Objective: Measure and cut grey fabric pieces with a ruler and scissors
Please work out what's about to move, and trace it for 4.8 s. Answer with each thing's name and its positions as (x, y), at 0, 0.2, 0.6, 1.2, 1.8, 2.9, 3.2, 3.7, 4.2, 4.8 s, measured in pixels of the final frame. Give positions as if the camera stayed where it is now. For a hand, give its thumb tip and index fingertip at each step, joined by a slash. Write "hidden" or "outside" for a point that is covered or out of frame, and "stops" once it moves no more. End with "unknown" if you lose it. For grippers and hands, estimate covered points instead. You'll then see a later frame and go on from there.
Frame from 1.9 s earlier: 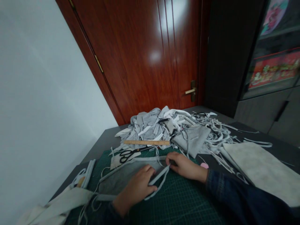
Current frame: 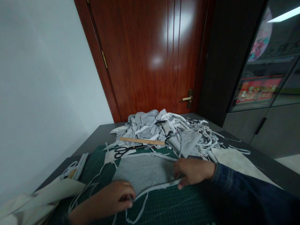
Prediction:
grey fabric piece: (146, 173) (147, 173) (150, 167) (147, 168) (139, 160) (137, 148) (130, 139) (142, 183) (142, 187) (140, 185)
left hand: (129, 205)/(132, 202) (134, 175)/(139, 178) (141, 164)/(138, 153) (122, 195)/(127, 189) (133, 173)/(138, 158) (133, 117)/(132, 116) (110, 135)/(114, 135) (124, 211)/(135, 211) (118, 224)/(123, 220) (136, 164)/(138, 163)
right hand: (178, 183)/(174, 178) (160, 168)/(155, 169) (156, 167)/(159, 154) (149, 190)/(147, 184) (140, 152)/(141, 149) unknown

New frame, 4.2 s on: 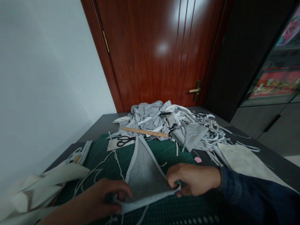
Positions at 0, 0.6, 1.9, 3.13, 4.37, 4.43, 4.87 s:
grey fabric piece: (144, 177) (142, 174) (141, 163) (149, 152) (144, 139) (145, 141) (148, 165)
left hand: (121, 210)/(125, 206) (138, 154)/(140, 153) (130, 149)/(128, 146) (134, 144)/(136, 141) unknown
right hand: (177, 199)/(179, 193) (146, 156)/(146, 152) (155, 143)/(154, 143) (165, 133)/(164, 129) (165, 123)/(170, 122) (165, 123)/(171, 122) (152, 142)/(155, 137)

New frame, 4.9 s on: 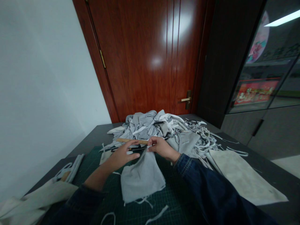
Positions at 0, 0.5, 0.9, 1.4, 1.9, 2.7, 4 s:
grey fabric piece: (142, 177) (139, 169) (131, 167) (134, 159) (139, 161) (153, 183) (153, 184)
left hand: (138, 155)/(137, 144) (142, 141)/(141, 145) (132, 139)/(131, 140) (119, 138)/(120, 139) unknown
right hand: (146, 152)/(149, 147) (146, 150)/(151, 146) (147, 168)/(154, 168) (155, 145)/(162, 143) (157, 147)/(165, 144) (150, 155)/(150, 147) (150, 157)/(151, 149)

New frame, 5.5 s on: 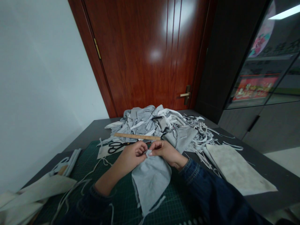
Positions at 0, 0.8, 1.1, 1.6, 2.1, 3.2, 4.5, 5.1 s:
grey fabric piece: (150, 179) (149, 180) (148, 179) (149, 180) (141, 164) (132, 157) (129, 160) (129, 164)
left hand: (146, 156)/(147, 153) (146, 154)/(146, 148) (140, 149)/(143, 147) (147, 150)/(141, 151) (132, 134)/(132, 136) (109, 146)/(108, 144) (102, 154)/(106, 148) unknown
right hand: (147, 157)/(150, 152) (150, 152)/(150, 150) (149, 151)/(152, 150) (146, 151)/(150, 148) (148, 157)/(150, 152) (158, 137)/(157, 134) (159, 141)/(160, 137) (160, 150)/(161, 149)

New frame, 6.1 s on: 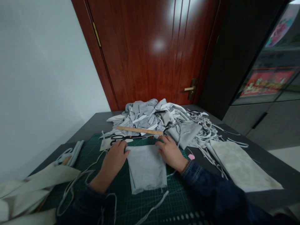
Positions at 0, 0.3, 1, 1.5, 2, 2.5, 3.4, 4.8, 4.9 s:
grey fabric piece: (147, 167) (146, 162) (147, 161) (144, 169) (144, 170) (145, 170) (145, 172) stops
left hand: (129, 152)/(129, 150) (134, 191)/(138, 180) (129, 187)/(130, 184) (127, 183)/(128, 183) (121, 178)/(126, 176) (138, 170)/(138, 167) (133, 167)/(134, 168) (140, 170)/(137, 169) (139, 171)/(137, 170)
right hand: (159, 152)/(154, 148) (147, 195)/(144, 180) (137, 186)/(134, 183) (145, 165)/(145, 162) (142, 172)/(136, 168) (138, 161)/(145, 166) (139, 163)/(145, 167) (139, 164)/(142, 164) (139, 163)/(143, 165)

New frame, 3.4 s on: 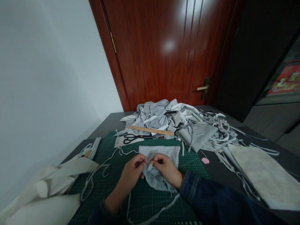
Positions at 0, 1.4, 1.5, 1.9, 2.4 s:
left hand: (144, 164)/(145, 165) (151, 167)/(149, 166) (151, 168)/(149, 168) (147, 162)/(148, 164) (146, 162)/(146, 161)
right hand: (150, 161)/(156, 165) (150, 162)/(153, 162) (150, 161)/(154, 163) (150, 161)/(153, 159) (151, 158)/(157, 161)

